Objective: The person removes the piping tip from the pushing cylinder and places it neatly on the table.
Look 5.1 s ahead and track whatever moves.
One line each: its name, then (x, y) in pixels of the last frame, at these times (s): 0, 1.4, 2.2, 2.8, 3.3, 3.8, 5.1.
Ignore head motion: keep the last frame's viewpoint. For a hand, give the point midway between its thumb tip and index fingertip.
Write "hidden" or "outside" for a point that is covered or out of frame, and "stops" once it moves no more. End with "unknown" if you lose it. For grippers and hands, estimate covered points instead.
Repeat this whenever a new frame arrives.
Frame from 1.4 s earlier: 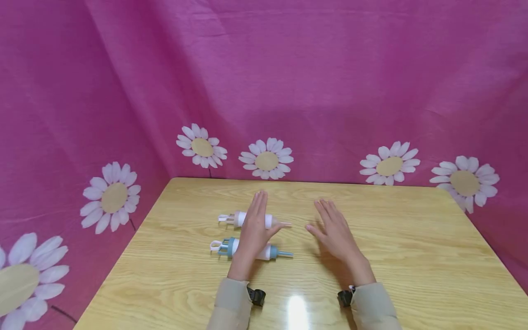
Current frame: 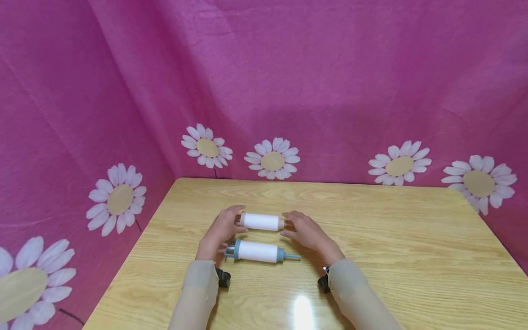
white and pink piping cylinder: (259, 222) (262, 218) (282, 222) (305, 224) (315, 227) (316, 228) (313, 231)
pink screw ring: (281, 224) (286, 220) (306, 222) (329, 226) (340, 228) (340, 228) (338, 232)
long pink piping tip: hidden (295, 221) (317, 223) (340, 228) (351, 229) (354, 231) (350, 233)
left hand: (251, 215) (252, 214) (268, 215) (288, 218) (298, 221) (298, 223) (296, 225)
right hand: (284, 221) (288, 218) (307, 221) (329, 225) (339, 226) (342, 222) (337, 230)

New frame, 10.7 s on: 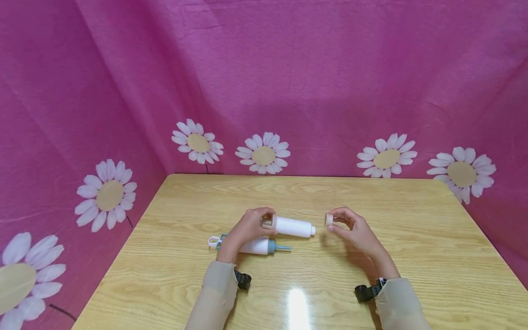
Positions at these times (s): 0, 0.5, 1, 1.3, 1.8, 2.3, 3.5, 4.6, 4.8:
pink screw ring: (329, 219) (328, 220) (327, 220) (327, 221) (325, 222) (319, 222) (308, 227) (309, 231) (308, 233)
long pink piping tip: (339, 220) (338, 220) (337, 221) (337, 222) (335, 224) (329, 225) (315, 226) (315, 232) (314, 233)
left hand: (280, 221) (278, 222) (277, 222) (277, 219) (281, 213) (294, 218) (307, 225) (307, 230) (306, 232)
right hand: (329, 218) (327, 218) (327, 219) (326, 219) (325, 219) (320, 221) (316, 220) (318, 231) (317, 232)

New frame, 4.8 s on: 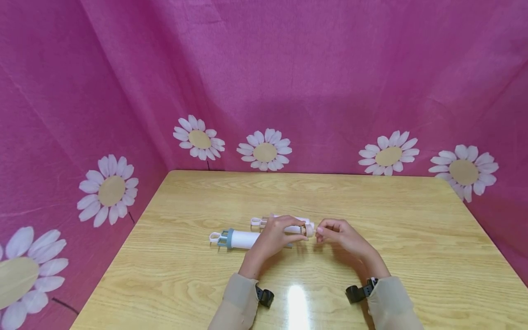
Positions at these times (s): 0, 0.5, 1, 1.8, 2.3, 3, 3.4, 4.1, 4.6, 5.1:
pink screw ring: (309, 230) (308, 230) (307, 229) (318, 227) (329, 226) (345, 226) (354, 226) (370, 229) stops
long pink piping tip: (315, 230) (313, 230) (302, 229) (303, 226) (301, 224) (310, 223) (317, 223) (329, 225) (332, 227) (333, 229)
left hand: (308, 229) (307, 228) (306, 227) (301, 223) (299, 221) (309, 221) (316, 221) (327, 223) stops
right hand: (318, 229) (316, 224) (309, 225) (318, 223) (330, 223) (345, 223) (354, 223) (369, 225) stops

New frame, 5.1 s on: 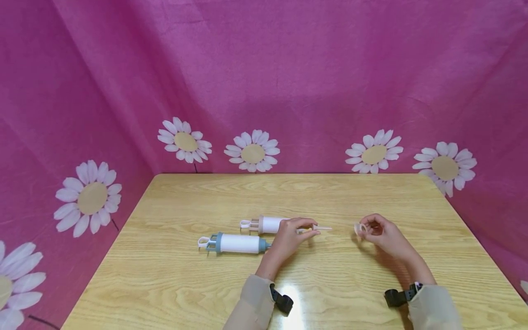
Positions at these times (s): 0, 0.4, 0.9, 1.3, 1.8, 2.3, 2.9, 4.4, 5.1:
long pink piping tip: (322, 228) (324, 229) (327, 231) (331, 233) (333, 235) (335, 235) (335, 235) hidden (331, 235)
left hand: (319, 225) (321, 226) (325, 229) (329, 232) (331, 233) (332, 235) (332, 235) (288, 222) (239, 229)
right hand: (359, 225) (360, 231) (360, 234) (360, 234) (359, 235) (360, 234) (360, 234) (311, 224) (278, 233)

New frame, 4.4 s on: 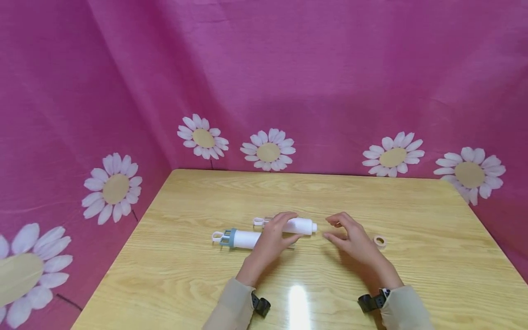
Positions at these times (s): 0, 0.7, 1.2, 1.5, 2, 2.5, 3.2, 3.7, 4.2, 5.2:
white and blue piping cylinder: (248, 239) (248, 239) (248, 239) (253, 241) (254, 240) (259, 236) (285, 238) (305, 240) (312, 243) (310, 244)
left hand: (302, 222) (253, 226) (240, 233) (240, 237) (240, 237) (242, 234) (267, 233) (285, 236) (291, 238) (289, 239)
right hand: (326, 225) (292, 232) (280, 239) (279, 243) (281, 240) (286, 236) (313, 238) (331, 241) (337, 243) (336, 243)

